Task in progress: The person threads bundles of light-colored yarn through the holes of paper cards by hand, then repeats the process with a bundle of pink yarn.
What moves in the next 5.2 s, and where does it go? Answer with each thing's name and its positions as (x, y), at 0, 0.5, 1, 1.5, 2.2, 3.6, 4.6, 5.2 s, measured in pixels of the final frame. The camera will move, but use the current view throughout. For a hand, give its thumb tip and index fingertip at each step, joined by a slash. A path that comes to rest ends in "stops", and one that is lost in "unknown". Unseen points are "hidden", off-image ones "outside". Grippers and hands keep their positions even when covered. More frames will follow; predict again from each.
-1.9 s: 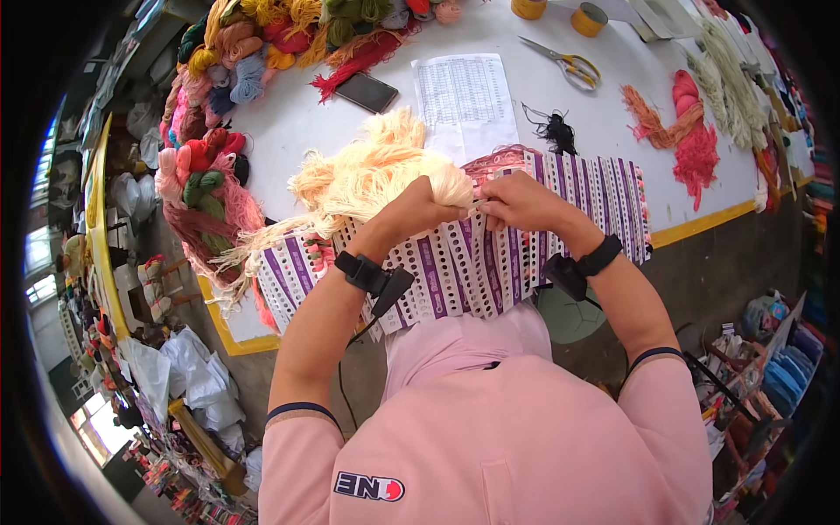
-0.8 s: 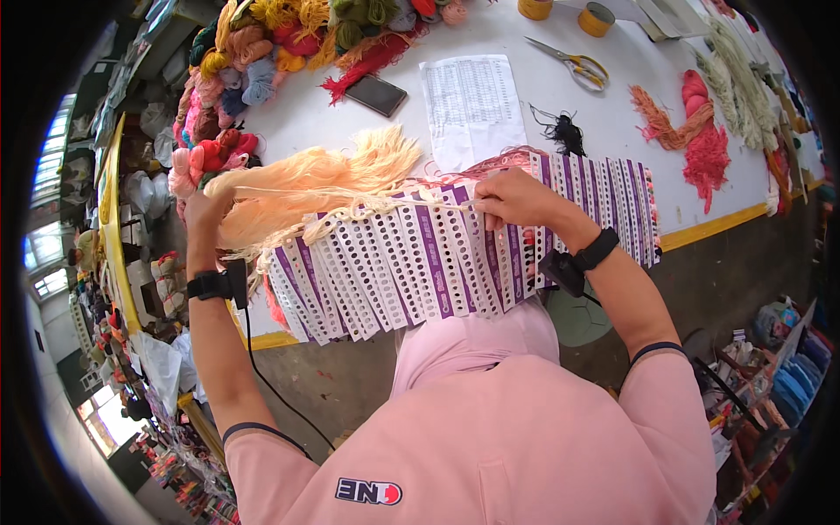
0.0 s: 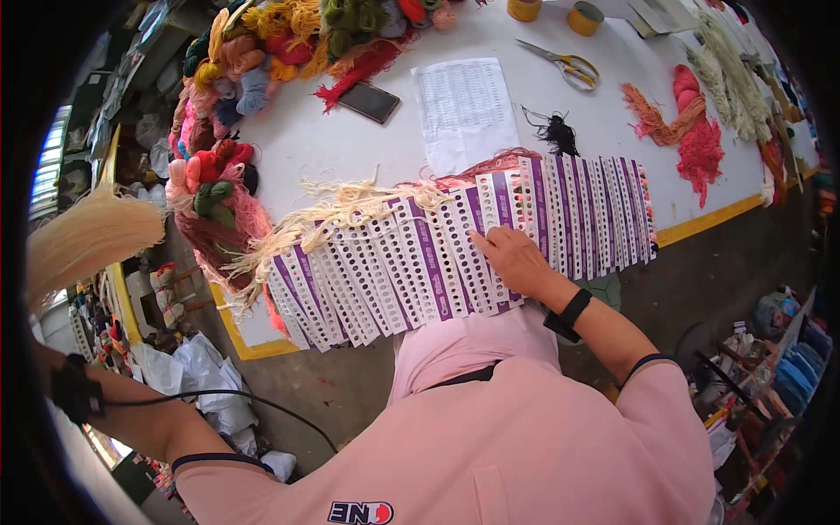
large pale peach yarn bundle: (230, 212) (364, 212) (366, 213) (363, 215) (364, 215) (377, 192) (384, 186) (395, 191)
right hand: (494, 256)/(478, 237) (479, 228)/(477, 221) (459, 234)/(460, 239) (452, 241)/(451, 242) (462, 242)/(464, 245) (499, 184)/(500, 185) (503, 183)/(494, 180) (506, 191)/(488, 162)

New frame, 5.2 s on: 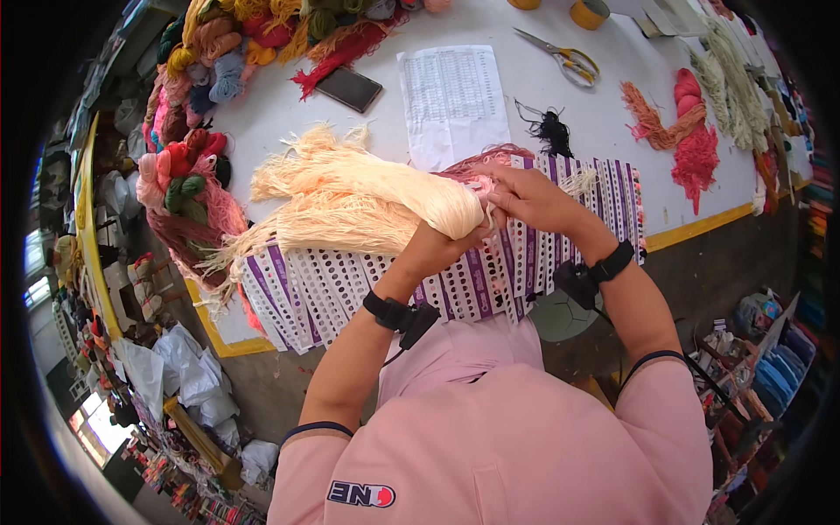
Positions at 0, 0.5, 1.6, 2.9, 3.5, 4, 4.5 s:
large pale peach yarn bundle: (374, 192) (337, 197) (383, 207) (386, 198) (364, 196) (358, 193) (237, 171)
green plastic stool: (562, 315) (562, 315) (560, 292) (580, 299) (628, 283) (619, 282) (636, 290)
left hand: (488, 232)/(488, 217) (287, 205)/(296, 193) (416, 243)/(418, 247) (413, 233)/(418, 231) (393, 239)/(393, 230) (389, 237)/(386, 228) (70, 186)/(81, 166)
right hand: (495, 195)/(477, 162) (508, 190)/(506, 194) (581, 279)/(596, 277) (596, 278)/(617, 275) (622, 267)/(643, 265) (579, 260)/(579, 261) (660, 261)/(662, 258)

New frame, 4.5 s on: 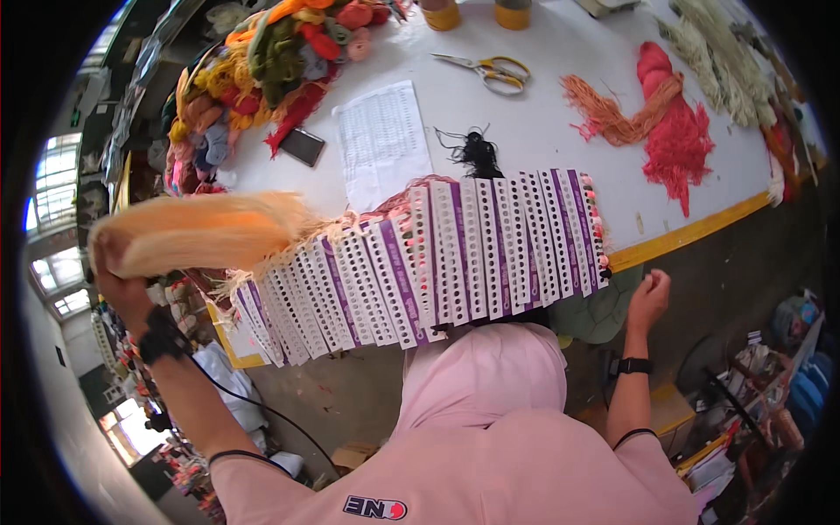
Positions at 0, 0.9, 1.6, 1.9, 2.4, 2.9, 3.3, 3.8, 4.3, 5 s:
large pale peach yarn bundle: (203, 231) (309, 243) (328, 249) (326, 254) (325, 258) (325, 247) (297, 245) (310, 228) (323, 221) (320, 221)
left hand: (101, 246)/(106, 234) (335, 246)/(357, 231) (366, 258)/(394, 235) (355, 264)/(386, 239) (360, 272)/(387, 242) (374, 275)/(390, 245) (203, 289)/(208, 265) (362, 219)/(366, 217) (408, 221)/(408, 213) (377, 219)/(384, 219)
right hand: (642, 278)/(646, 275) (426, 233)/(426, 222) (399, 262)/(400, 267) (402, 269)/(402, 269) (395, 279)/(400, 285) (403, 273)/(401, 283) (606, 134)/(588, 127) (480, 182)/(480, 189) (414, 215)/(417, 210) (424, 216)/(420, 212)

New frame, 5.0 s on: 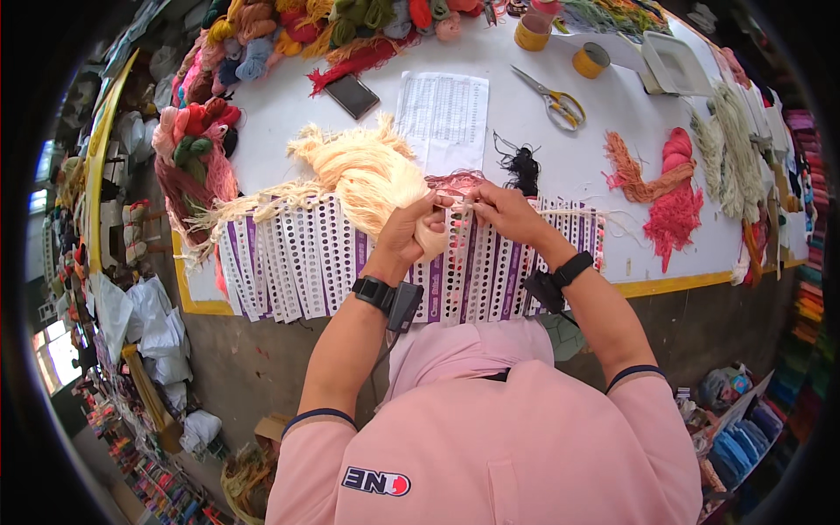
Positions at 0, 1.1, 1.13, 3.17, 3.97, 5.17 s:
left hand: (437, 195)/(441, 198) (423, 187)/(451, 178) (422, 189)/(451, 179) (437, 219)/(444, 189) (431, 212)/(437, 179) (432, 216)/(435, 183)
right hand: (477, 207)/(472, 203) (487, 227)/(480, 216) (480, 224)/(474, 216) unknown

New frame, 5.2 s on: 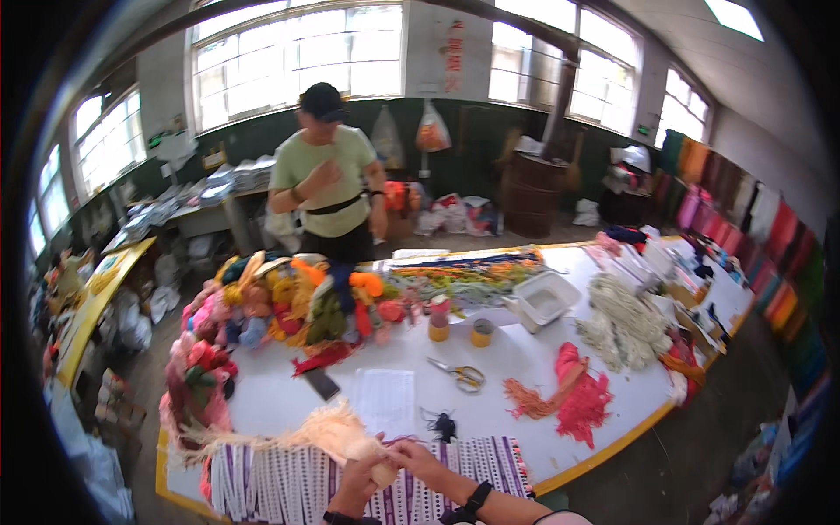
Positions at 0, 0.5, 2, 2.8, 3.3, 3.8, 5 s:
large pale peach yarn bundle: (344, 436) (351, 448) (354, 434) (354, 441) (355, 440) (317, 437) (356, 436)
left hand: (384, 455)/(385, 438) (404, 451)/(406, 432) (384, 447)/(386, 431) (389, 453)/(390, 436) (392, 458)/(392, 442) (244, 410)/(252, 400) (419, 450)/(416, 452)
right hand: (389, 456)/(387, 458) (410, 455)/(409, 456) (401, 444)/(395, 447) (403, 453)/(399, 458) (406, 458)/(405, 461) (517, 412)/(508, 412) (434, 447)/(435, 450)

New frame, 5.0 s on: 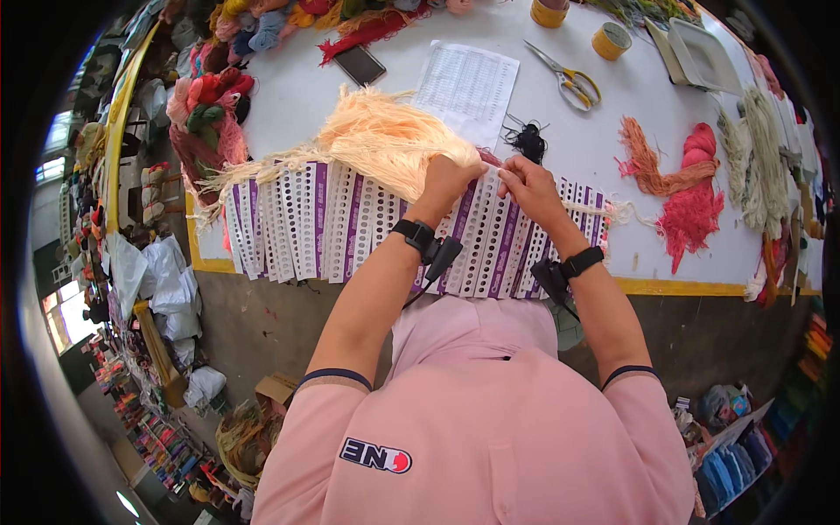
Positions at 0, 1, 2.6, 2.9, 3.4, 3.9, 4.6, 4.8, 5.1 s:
right hand: (502, 173)/(503, 177) (498, 176)/(496, 174) (498, 236)/(485, 221) (497, 196)/(497, 188) (491, 186)/(489, 194) (508, 182)/(502, 189) (509, 187)/(502, 194) (507, 189)/(501, 197) (566, 190)/(553, 190)

